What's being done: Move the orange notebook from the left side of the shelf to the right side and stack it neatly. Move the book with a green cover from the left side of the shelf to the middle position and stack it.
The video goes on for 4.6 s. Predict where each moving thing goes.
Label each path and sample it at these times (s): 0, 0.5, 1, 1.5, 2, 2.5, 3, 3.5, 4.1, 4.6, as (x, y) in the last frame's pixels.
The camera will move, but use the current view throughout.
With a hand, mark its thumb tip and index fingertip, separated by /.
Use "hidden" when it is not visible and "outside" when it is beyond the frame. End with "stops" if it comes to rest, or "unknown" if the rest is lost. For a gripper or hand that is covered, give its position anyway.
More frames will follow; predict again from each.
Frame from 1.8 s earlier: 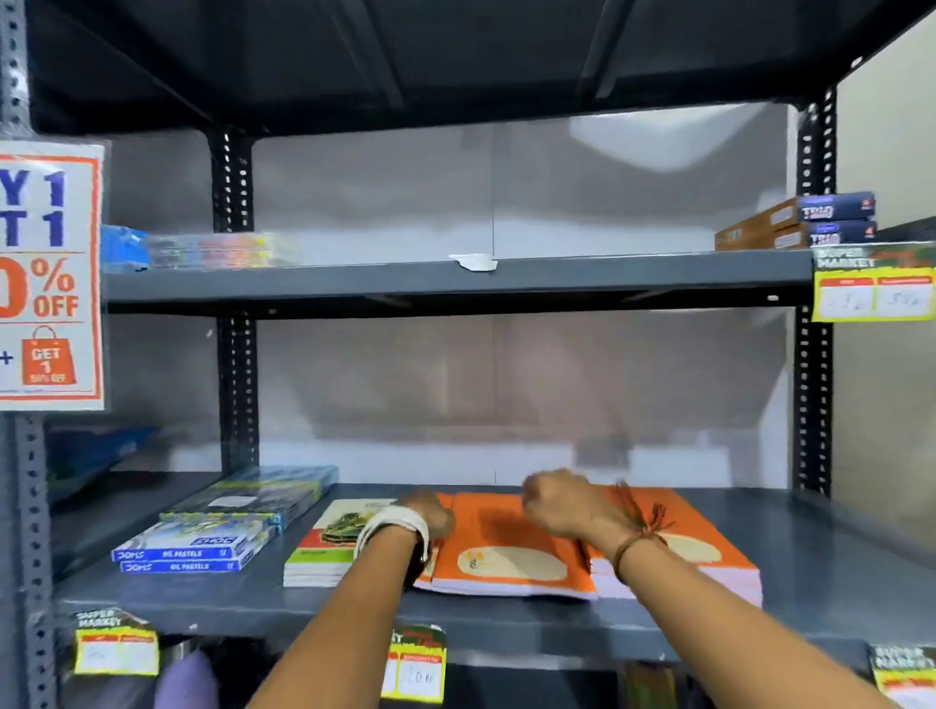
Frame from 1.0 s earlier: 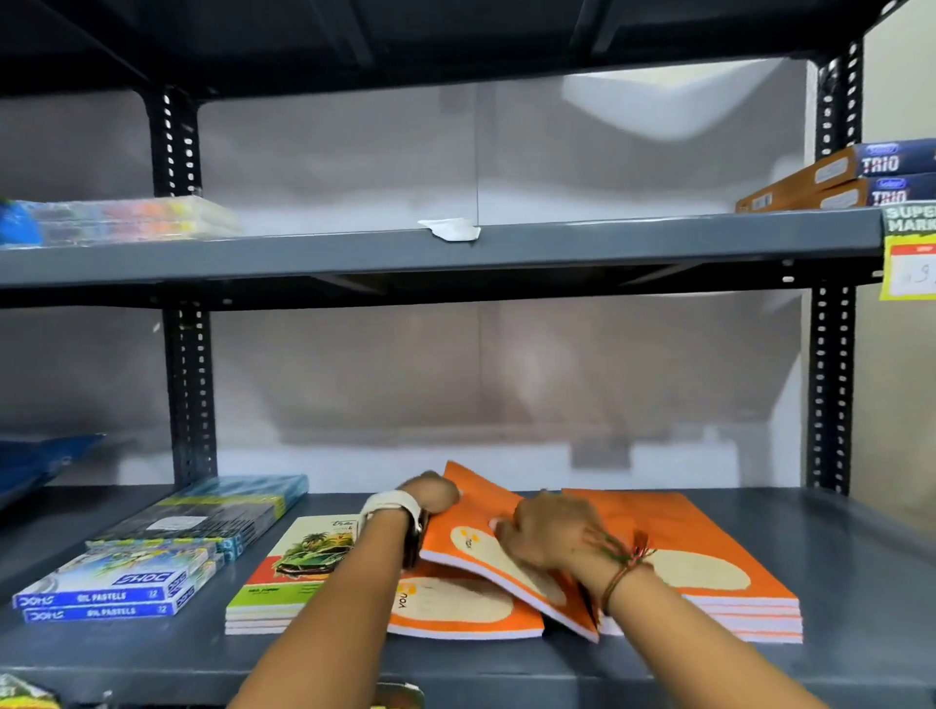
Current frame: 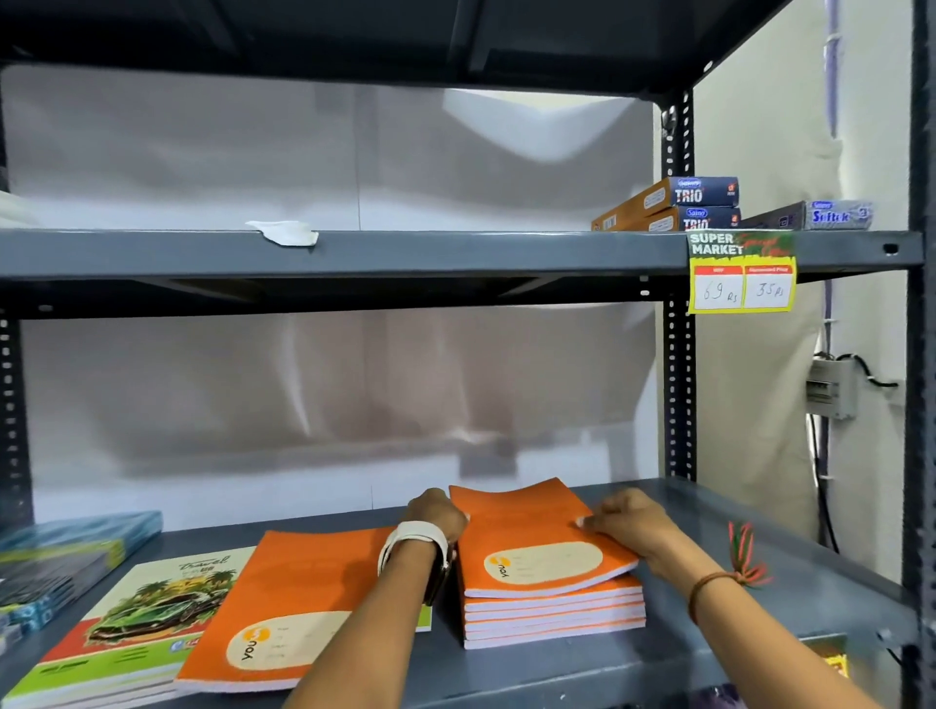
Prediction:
orange notebook: (534, 537) (537, 542) (517, 546) (517, 546) (517, 546) (517, 546) hidden hidden hidden hidden
orange notebook: (300, 599) (300, 599) (292, 607) (285, 605) (401, 472) (524, 524) (531, 531) stops
green car-cover book: (424, 617) (424, 617) (424, 617) (424, 617) (424, 617) (424, 617) (424, 617) (354, 581) (350, 553) (328, 510)
left hand: (466, 518)/(453, 524) (468, 519)/(448, 529) (257, 540)/(245, 539) (284, 551)/(267, 566) (349, 449)/(354, 460) (467, 512)/(457, 523) (456, 499)/(439, 537) (314, 549)/(305, 538) (309, 551)/(302, 551) (280, 527)/(280, 539)
right hand: (574, 522)/(592, 530) (579, 530)/(605, 546) (357, 565)/(386, 569) (337, 578)/(375, 562) (470, 464)/(473, 463) (570, 512)/(581, 512) (570, 521)/(590, 514) (388, 556)/(417, 559) (396, 520)/(401, 519) (386, 478)/(393, 459)

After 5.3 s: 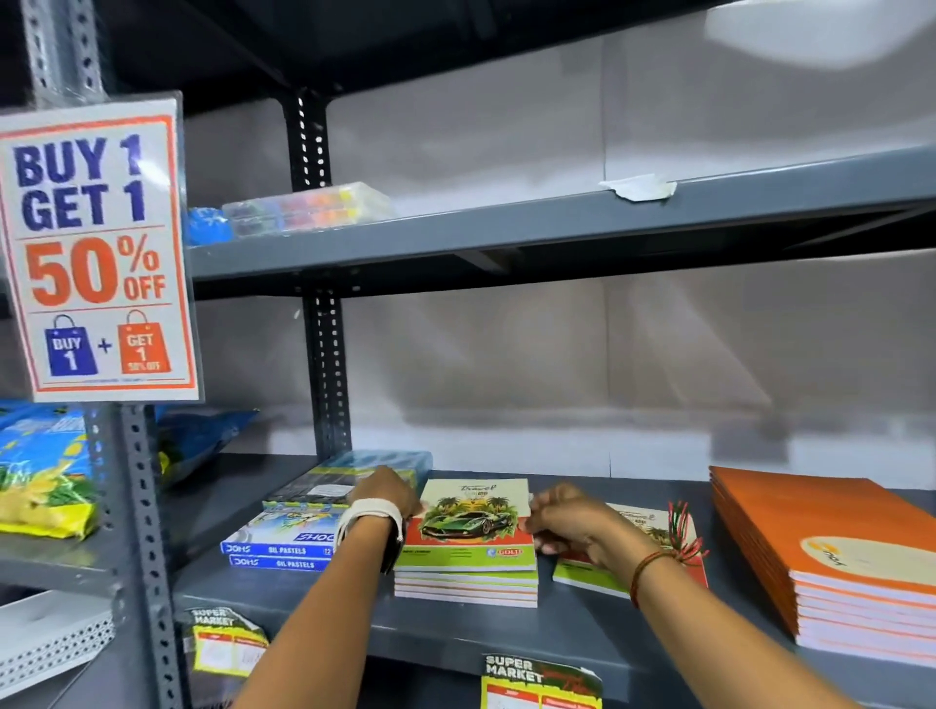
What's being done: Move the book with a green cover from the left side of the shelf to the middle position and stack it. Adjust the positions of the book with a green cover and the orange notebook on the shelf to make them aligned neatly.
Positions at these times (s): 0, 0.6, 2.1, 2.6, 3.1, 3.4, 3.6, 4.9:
green car-cover book: (471, 520) (471, 528) (490, 553) hidden hidden hidden hidden hidden
green car-cover book: (636, 544) (636, 544) (548, 496) (482, 524) (479, 525) (473, 523) (472, 520) (417, 529)
stack of green car-cover books: (468, 580) (468, 580) (468, 580) (468, 580) (474, 556) (471, 552) (470, 548) (430, 560)
left hand: (423, 504)/(397, 505) (442, 484)/(429, 479) unknown
right hand: (524, 528)/(530, 517) (545, 489)/(557, 486) (574, 450)/(611, 451) (513, 451)/(538, 449) (517, 481)/(529, 493) (516, 480)/(513, 499) (524, 471)/(499, 501) (528, 475)/(527, 511)

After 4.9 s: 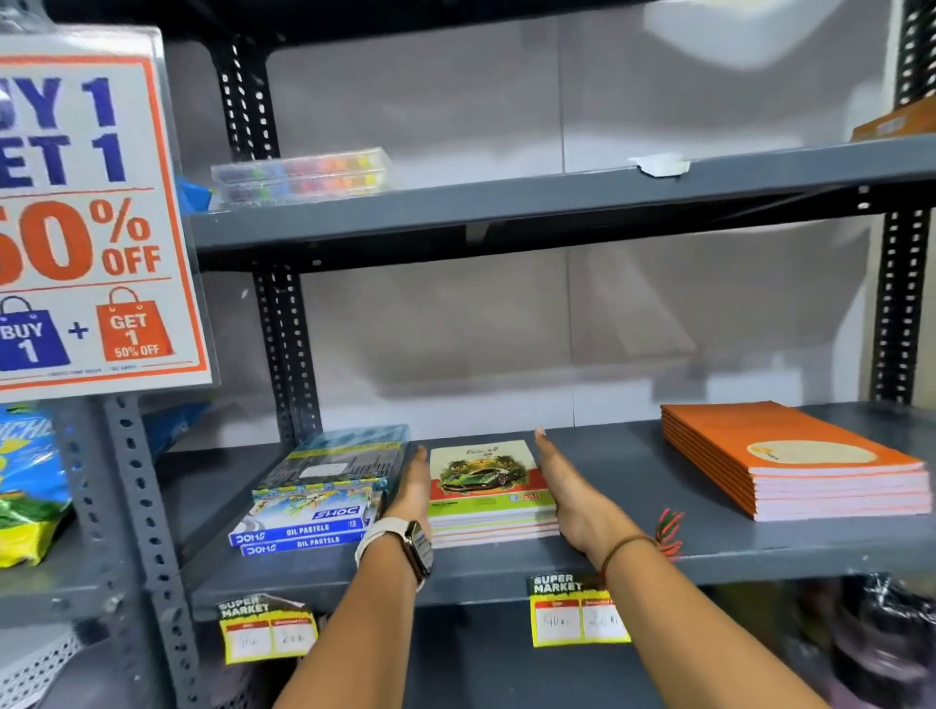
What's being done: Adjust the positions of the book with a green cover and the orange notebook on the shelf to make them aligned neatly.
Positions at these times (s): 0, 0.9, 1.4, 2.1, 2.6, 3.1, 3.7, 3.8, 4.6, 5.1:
left hand: (423, 449)/(436, 466) (441, 436)/(440, 443) (474, 546)/(462, 522) (468, 513)/(449, 485) (462, 505)/(450, 484) (475, 527)/(459, 504) (475, 526)/(459, 503) (475, 525)/(459, 501) (474, 526)/(460, 503) (479, 530)/(456, 483)
right hand: (539, 425)/(528, 459) (541, 427)/(511, 468) (532, 531)/(535, 517) (526, 510)/(522, 486) (527, 502)/(521, 476) (521, 517)/(520, 476) (518, 525)/(519, 485) stops

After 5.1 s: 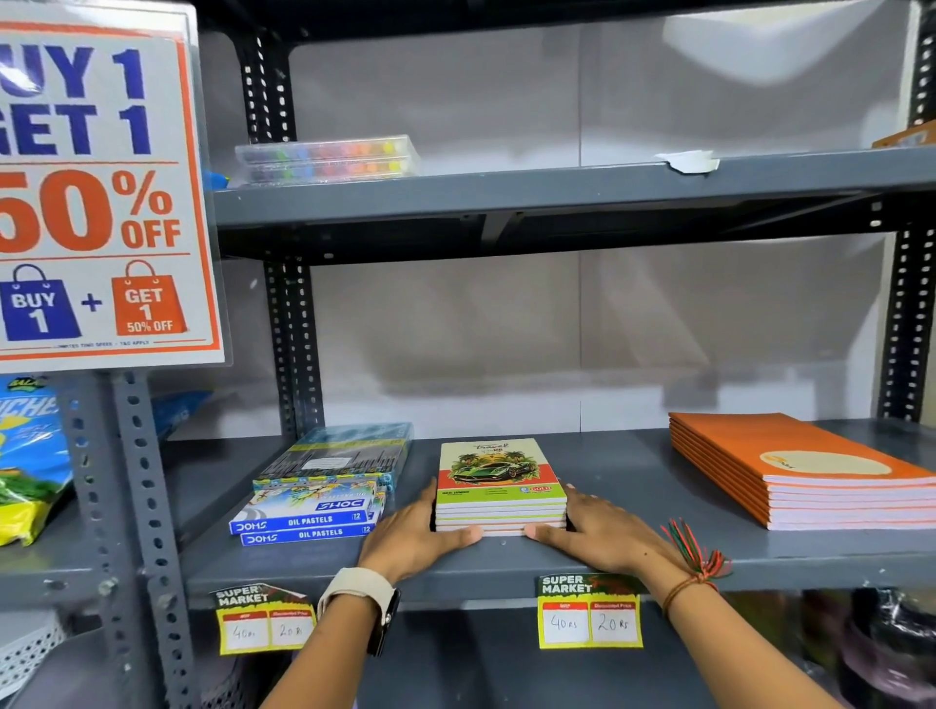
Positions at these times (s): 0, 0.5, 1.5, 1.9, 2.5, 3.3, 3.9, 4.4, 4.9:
orange notebook: (790, 446) (790, 446) (790, 446) (790, 446) (778, 452) (804, 447) (863, 442) (840, 445) (848, 444)
green car-cover book: (496, 469) (496, 469) (474, 472) stops
stack of green car-cover books: (497, 494) (497, 494) (461, 496) stops
stack of orange notebooks: (793, 474) (793, 474) (793, 474) (793, 474) (789, 482) (812, 477) (868, 472) (845, 474) (853, 472)
left hand: (487, 529)/(463, 481) (484, 528)/(464, 482) (583, 381)/(564, 378) (692, 400)/(671, 405) (675, 403)/(719, 431) (699, 421)/(749, 443) (832, 439)/(797, 464) (825, 522)/(780, 501) (834, 519)/(771, 491)
right hand: (525, 525)/(530, 485) (528, 523)/(527, 490) (644, 393)/(661, 383) (855, 357)/(846, 371) (811, 389)/(766, 432) (863, 399)/(799, 442) outside/(866, 474) (933, 524)/(917, 523) outside/(924, 523)

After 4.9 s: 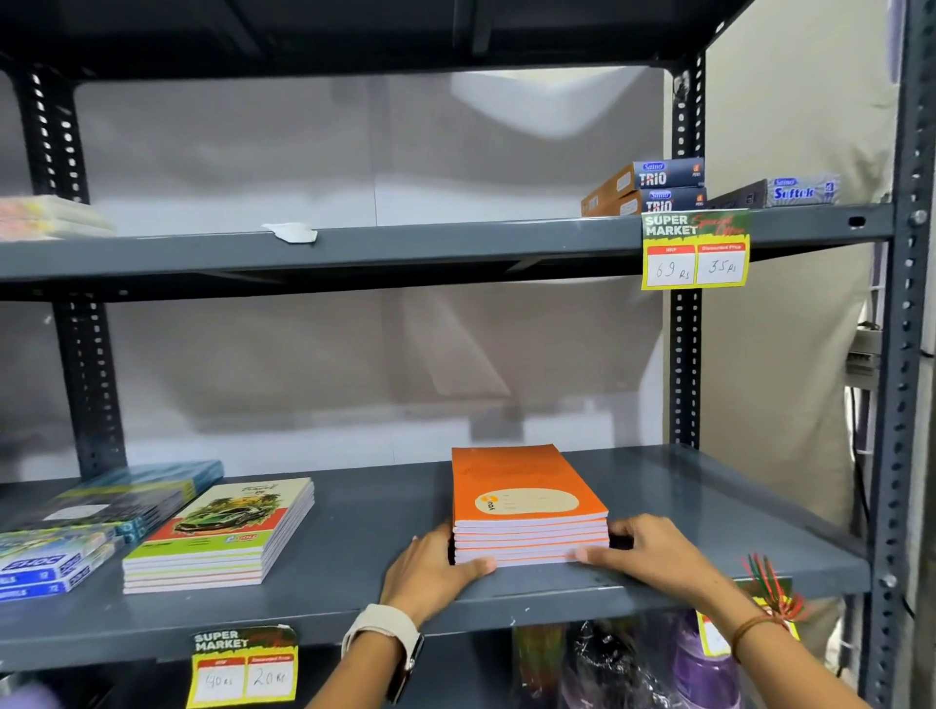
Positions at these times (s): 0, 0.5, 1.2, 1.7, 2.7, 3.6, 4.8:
orange notebook: (522, 484) (515, 481) (519, 481) (518, 480) (520, 483) (518, 481) (546, 480)
left hand: (498, 557)/(476, 528) (485, 522)/(455, 490) (495, 550)/(479, 524) (505, 559)/(481, 521) (497, 529)/(477, 495) (501, 553)/(477, 526) (379, 429)/(367, 432)
right hand: (576, 546)/(589, 556) (584, 482)/(575, 482) (578, 565)/(566, 503) (568, 562)/(569, 517) (561, 528)/(564, 504) (567, 564)/(569, 511) (459, 420)/(495, 403)

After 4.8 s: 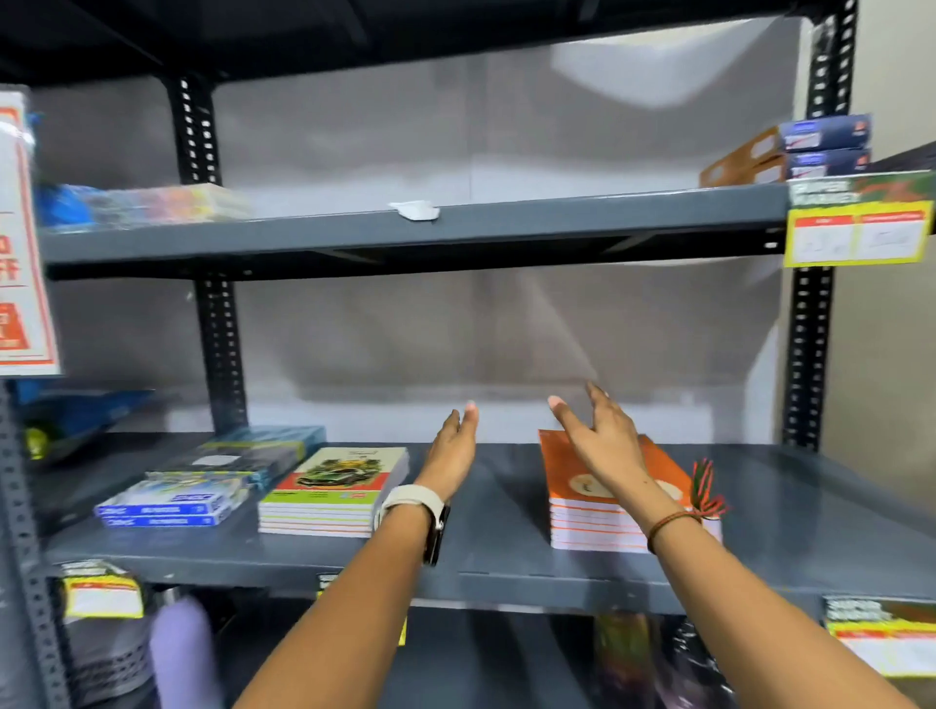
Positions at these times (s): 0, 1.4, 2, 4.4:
orange notebook: (636, 468) (636, 468) (636, 468) (577, 478)
green car-cover book: (339, 472) (368, 471) (422, 475) (423, 478)
stack of green car-cover books: (335, 494) (368, 495) (423, 500) (411, 501)
stack of orange notebooks: (614, 504) (614, 504) (614, 504) (581, 503)
left hand: (475, 404)/(459, 407) (317, 429)/(370, 458) (365, 429)/(418, 460) (525, 453)/(525, 461)
right hand: (554, 399)/(588, 385) (418, 427)/(433, 453) (467, 430)/(482, 459) (617, 438)/(603, 477)

